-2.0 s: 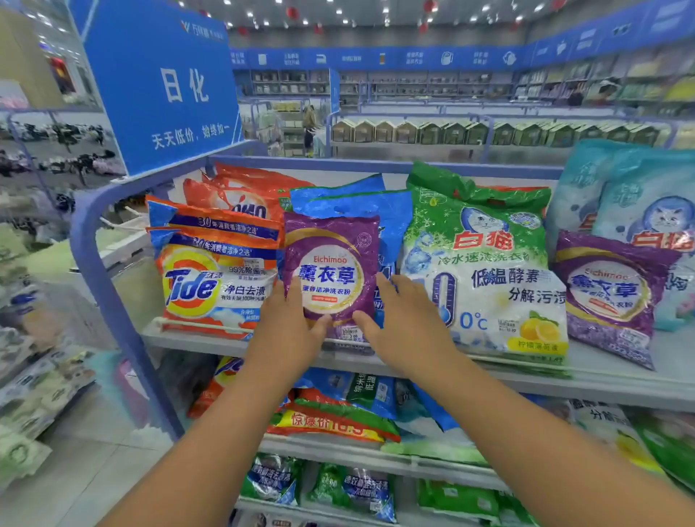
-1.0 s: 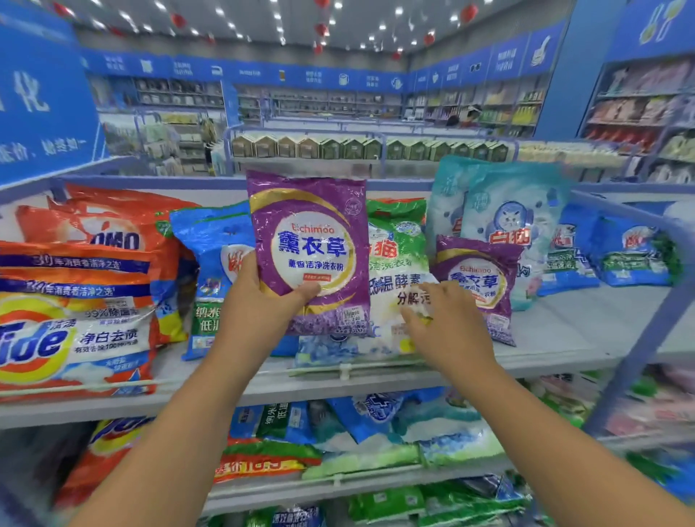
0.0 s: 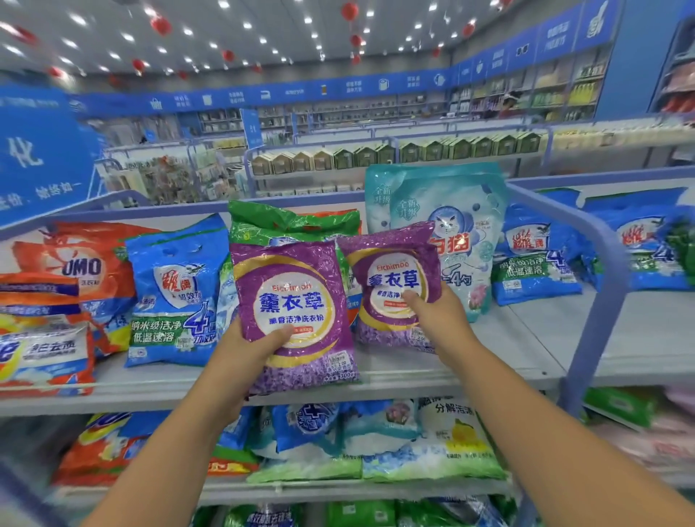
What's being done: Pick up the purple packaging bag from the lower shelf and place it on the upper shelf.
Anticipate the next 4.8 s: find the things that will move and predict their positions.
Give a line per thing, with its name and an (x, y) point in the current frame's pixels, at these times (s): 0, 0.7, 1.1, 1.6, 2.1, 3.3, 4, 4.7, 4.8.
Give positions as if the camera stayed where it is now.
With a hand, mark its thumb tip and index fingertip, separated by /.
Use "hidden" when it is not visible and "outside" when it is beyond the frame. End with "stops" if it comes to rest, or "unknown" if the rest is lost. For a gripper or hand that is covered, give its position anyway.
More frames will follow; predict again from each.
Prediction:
purple lavender detergent bag: (293, 313) (409, 367) (667, 390) outside outside outside outside outside outside
purple lavender detergent bag: (393, 285) (573, 401) outside outside outside outside outside outside outside
left hand: (297, 326)/(281, 310) (396, 378)/(383, 355) (671, 404)/(643, 372) outside outside outside outside outside outside
right hand: (405, 290)/(410, 281) (586, 399)/(589, 397) outside outside outside outside outside outside outside

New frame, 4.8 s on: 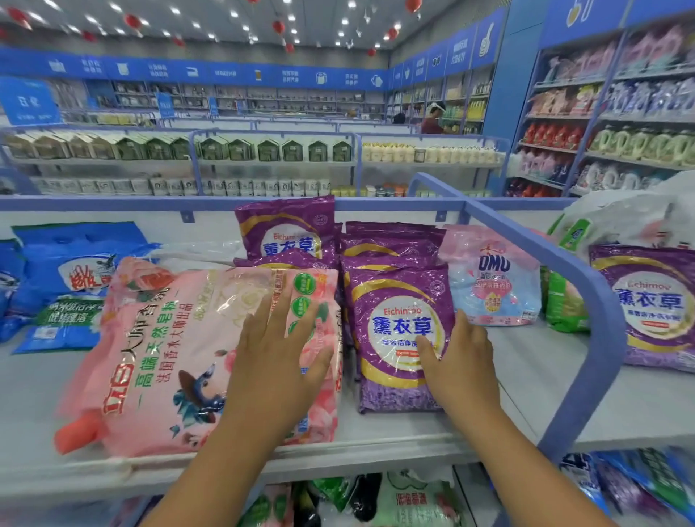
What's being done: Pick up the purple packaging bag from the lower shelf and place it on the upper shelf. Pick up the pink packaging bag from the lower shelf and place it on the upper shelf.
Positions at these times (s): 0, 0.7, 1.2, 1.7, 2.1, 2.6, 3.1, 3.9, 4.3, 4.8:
pink and blue OMO bag: hidden (225, 492) (225, 492) (225, 492) (225, 492) (214, 492) (234, 516) outside outside outside
left hand: (327, 344)/(319, 297) (183, 434)/(177, 380) (144, 440)/(112, 385) outside/(114, 494) outside (90, 506)/outside outside outside outside outside
right hand: (420, 336)/(459, 310) (257, 406)/(281, 346) (253, 423)/(277, 364) outside outside/(216, 489) (205, 483)/(204, 510) (229, 524)/outside outside outside outside

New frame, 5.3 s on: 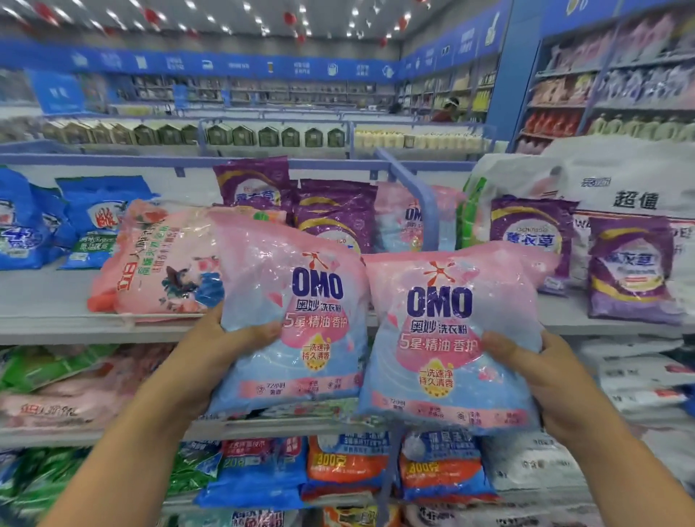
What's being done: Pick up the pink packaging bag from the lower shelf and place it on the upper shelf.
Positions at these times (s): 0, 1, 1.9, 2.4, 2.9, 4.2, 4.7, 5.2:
pink and blue OMO bag: (295, 317) (357, 236) (350, 233) (364, 227) (466, 232) (429, 241) (428, 237) (413, 239)
pink and blue OMO bag: (451, 335) (473, 224) (418, 233) (369, 202) stops
left hand: (280, 331)/(285, 305) (346, 256)/(317, 246) (339, 246)/(315, 232) (330, 262)/(333, 230) (435, 248)/(399, 223) (380, 267)/(364, 230) (378, 274)/(362, 242) (360, 302)/(349, 280)
right hand: (487, 344)/(475, 325) (483, 224)/(477, 222) (429, 239)/(454, 230) (448, 207)/(439, 207) (488, 249)/(476, 230) (429, 250)/(449, 239) (411, 275)/(418, 238) (423, 291)/(430, 256)

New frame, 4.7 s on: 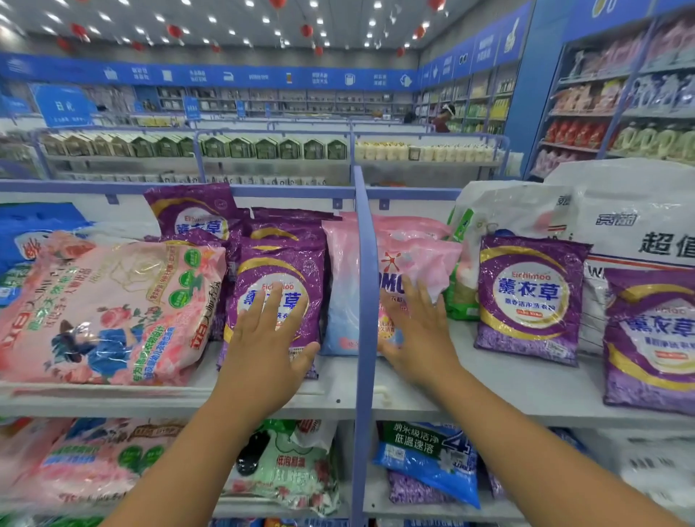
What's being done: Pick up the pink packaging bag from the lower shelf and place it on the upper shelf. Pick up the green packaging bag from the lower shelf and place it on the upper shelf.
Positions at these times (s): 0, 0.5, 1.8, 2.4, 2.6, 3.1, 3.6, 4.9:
pink and blue OMO bag: (391, 288) (373, 288) stops
green and white Ariel bag: (230, 427) (230, 427) (230, 427) (227, 431) (226, 429) (234, 442) (206, 470) outside
green and white Ariel bag: hidden hidden (233, 440) (258, 428) (263, 427) (281, 434) (290, 449) outside
left hand: (315, 342)/(303, 294) (294, 376)/(291, 338) (191, 513)/(191, 453) (224, 451)/(212, 470) (227, 440)/(224, 450) (214, 438)/(212, 438) (182, 448)/(174, 450) outside
right hand: (369, 336)/(382, 287) (384, 355)/(397, 309) (262, 518)/(296, 461) (270, 434)/(269, 451) (280, 415)/(276, 429) (290, 430)/(294, 431) (277, 450)/(285, 447) outside

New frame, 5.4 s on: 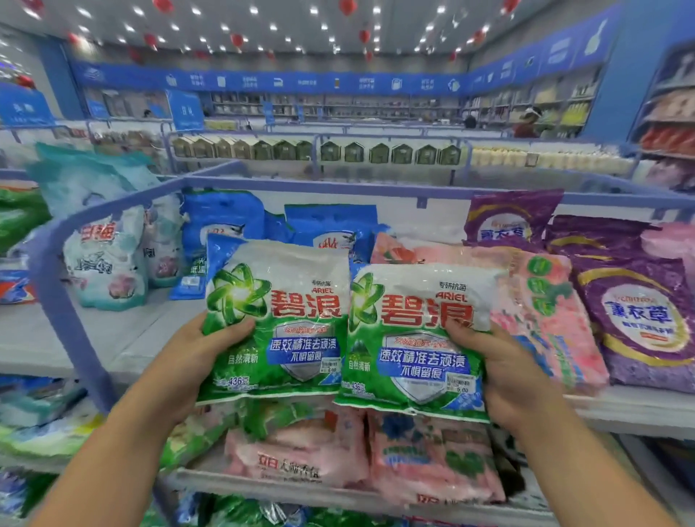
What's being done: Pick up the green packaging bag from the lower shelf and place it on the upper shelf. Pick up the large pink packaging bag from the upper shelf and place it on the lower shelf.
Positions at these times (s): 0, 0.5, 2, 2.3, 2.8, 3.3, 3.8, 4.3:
green and white Ariel bag: (280, 321) (255, 267) (254, 274) stops
green and white Ariel bag: (418, 339) (336, 272) (333, 298) stops
large pink spouted soap powder bag: (516, 304) (516, 304) (494, 316) (496, 316) (508, 283) (507, 312) outside outside
left hand: (267, 329)/(259, 316) (245, 269)/(246, 267) (416, 308)/(378, 329) (424, 308)/(387, 321) (406, 273)/(389, 266) (451, 303)/(448, 306) (548, 428)/(571, 419) outside
right hand: (444, 329)/(429, 315) (344, 260)/(346, 252) (544, 293)/(568, 277) (531, 298)/(554, 295) (582, 256)/(600, 255) (610, 299)/(630, 313) outside outside

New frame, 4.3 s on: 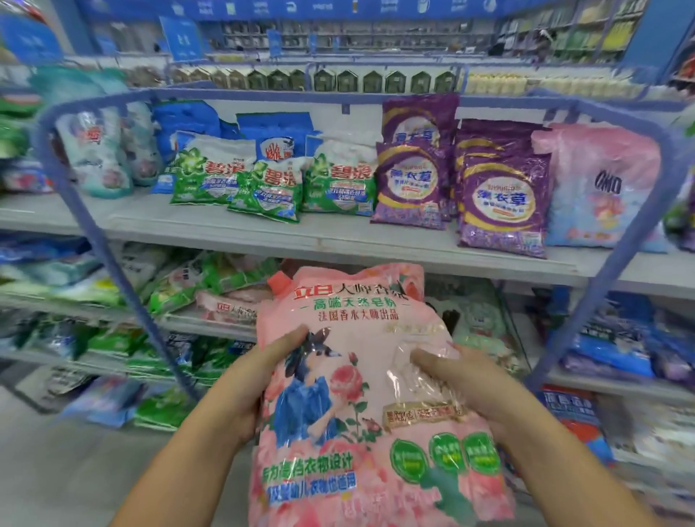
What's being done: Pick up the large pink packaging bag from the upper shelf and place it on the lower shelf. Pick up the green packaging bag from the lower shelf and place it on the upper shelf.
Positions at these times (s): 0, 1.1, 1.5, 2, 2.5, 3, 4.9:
large pink spouted soap powder bag: (369, 402) (324, 335) (336, 309) (337, 302) (341, 303) (333, 297) (354, 304)
green and pale pink soap powder bag: (239, 272) (239, 272) (239, 272) (239, 272) (239, 272) (239, 272) (247, 298)
left hand: (312, 337)/(323, 346) (295, 301)/(285, 284) (318, 272)/(304, 280) (319, 292)/(291, 272) (318, 284)/(298, 273) (280, 299)/(274, 291) (186, 277)/(171, 282)
right hand: (410, 356)/(406, 356) (347, 300)/(366, 312) (368, 286)/(365, 290) (351, 303)/(363, 299) (355, 292)/(368, 303) (354, 308)/(372, 303) (249, 299)/(250, 301)

